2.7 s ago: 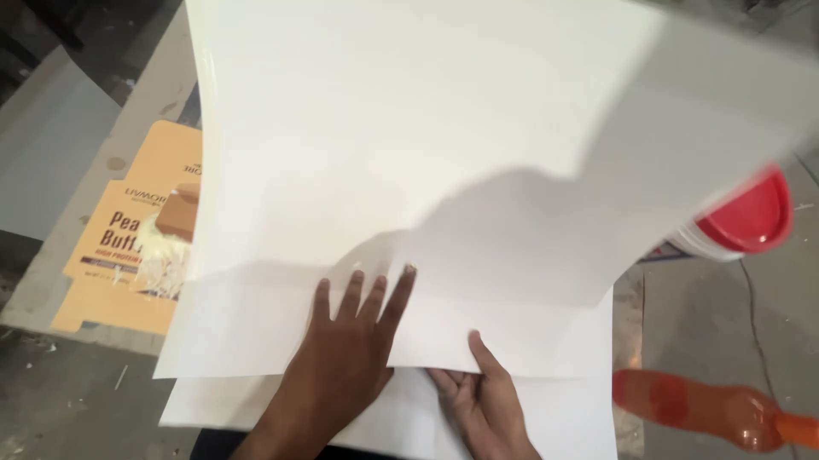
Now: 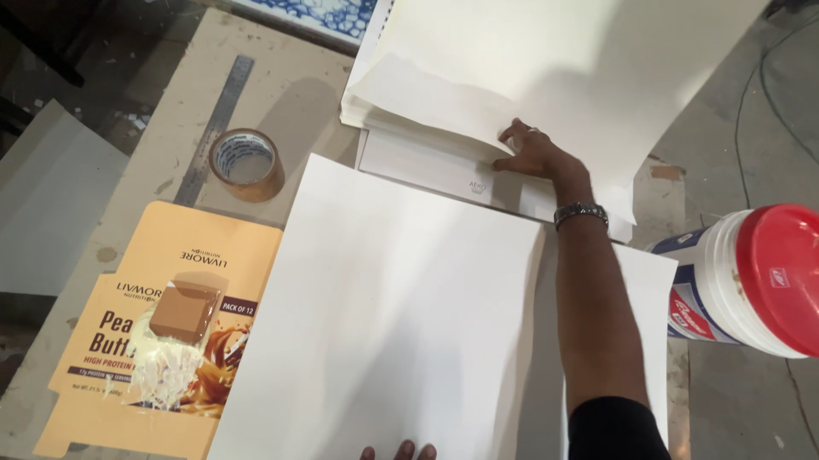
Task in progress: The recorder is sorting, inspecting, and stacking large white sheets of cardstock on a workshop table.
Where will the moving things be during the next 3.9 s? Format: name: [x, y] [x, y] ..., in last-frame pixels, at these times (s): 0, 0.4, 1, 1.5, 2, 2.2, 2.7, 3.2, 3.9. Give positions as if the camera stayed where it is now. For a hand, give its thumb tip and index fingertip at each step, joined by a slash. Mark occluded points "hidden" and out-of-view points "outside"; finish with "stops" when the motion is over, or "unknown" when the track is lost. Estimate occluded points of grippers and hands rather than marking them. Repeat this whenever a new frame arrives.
large white cardstock sheet: [550, 77] [481, 45] hidden hidden hidden hidden hidden hidden hidden
right hand: [495, 170]/[502, 138] [459, 188]/[465, 176] [434, 219]/[449, 200] [429, 223]/[456, 189] [431, 222]/[456, 190] [427, 221]/[449, 189] [417, 223]/[444, 189] stops

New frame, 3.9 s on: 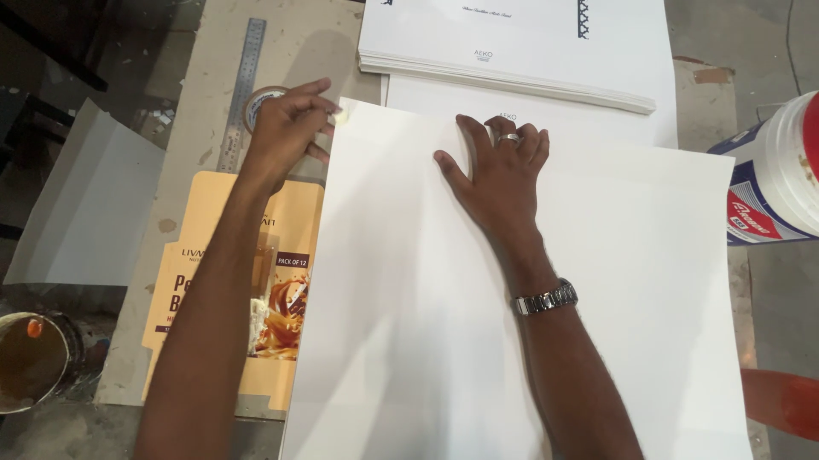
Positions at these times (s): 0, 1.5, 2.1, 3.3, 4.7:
left hand: [324, 119]/[337, 114] [281, 398]/[293, 393] [270, 425]/[289, 413] [319, 128]/[341, 111] outside
right hand: [439, 159]/[464, 121] [444, 159]/[466, 124] [449, 158]/[470, 123] [442, 156]/[464, 119] [467, 154]/[472, 139]

